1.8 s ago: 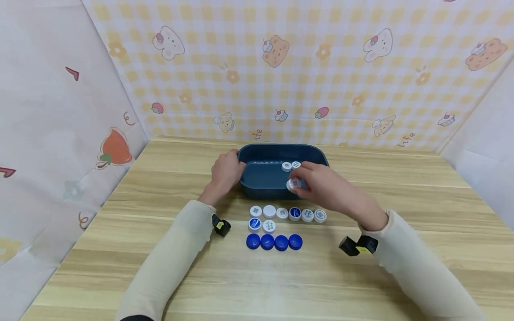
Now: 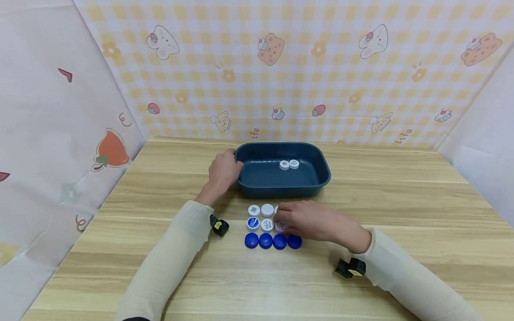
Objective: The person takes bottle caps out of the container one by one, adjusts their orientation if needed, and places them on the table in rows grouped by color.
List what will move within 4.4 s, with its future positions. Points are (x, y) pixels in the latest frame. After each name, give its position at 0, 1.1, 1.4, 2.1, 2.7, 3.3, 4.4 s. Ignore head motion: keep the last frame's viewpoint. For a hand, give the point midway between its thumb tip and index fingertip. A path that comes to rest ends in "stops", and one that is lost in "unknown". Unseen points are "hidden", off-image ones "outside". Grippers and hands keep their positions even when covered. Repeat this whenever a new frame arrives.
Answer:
white bottle cap with green-blue print: (294, 164) (294, 164) (294, 164) (295, 167) (306, 170) (305, 207) (296, 226)
right hand: (276, 230) (289, 164) (290, 162) (291, 166) (301, 171) (300, 212) (294, 233)

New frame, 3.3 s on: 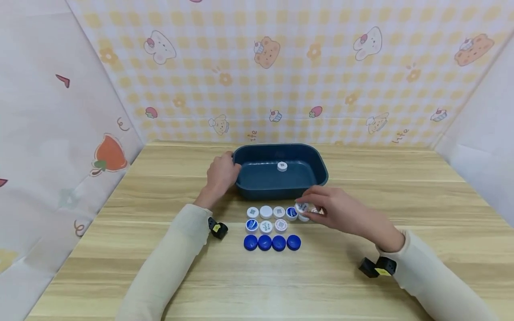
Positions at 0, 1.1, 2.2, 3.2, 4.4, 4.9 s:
white bottle cap with green-blue print: (304, 208) (295, 228) stops
white bottle cap with gray code: (282, 166) (282, 166) (282, 166) (282, 167) (283, 159) (305, 179)
right hand: (298, 213) (293, 235) (298, 231) (279, 163) (278, 161) (300, 183)

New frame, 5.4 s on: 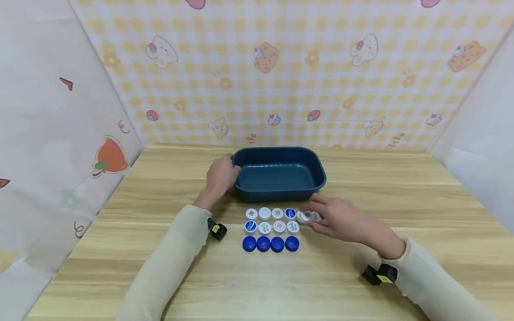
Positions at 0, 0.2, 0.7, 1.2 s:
white bottle cap with gray code: (304, 217) (308, 220) (311, 230) (307, 228)
right hand: (302, 220) (303, 225) (307, 234) (306, 234)

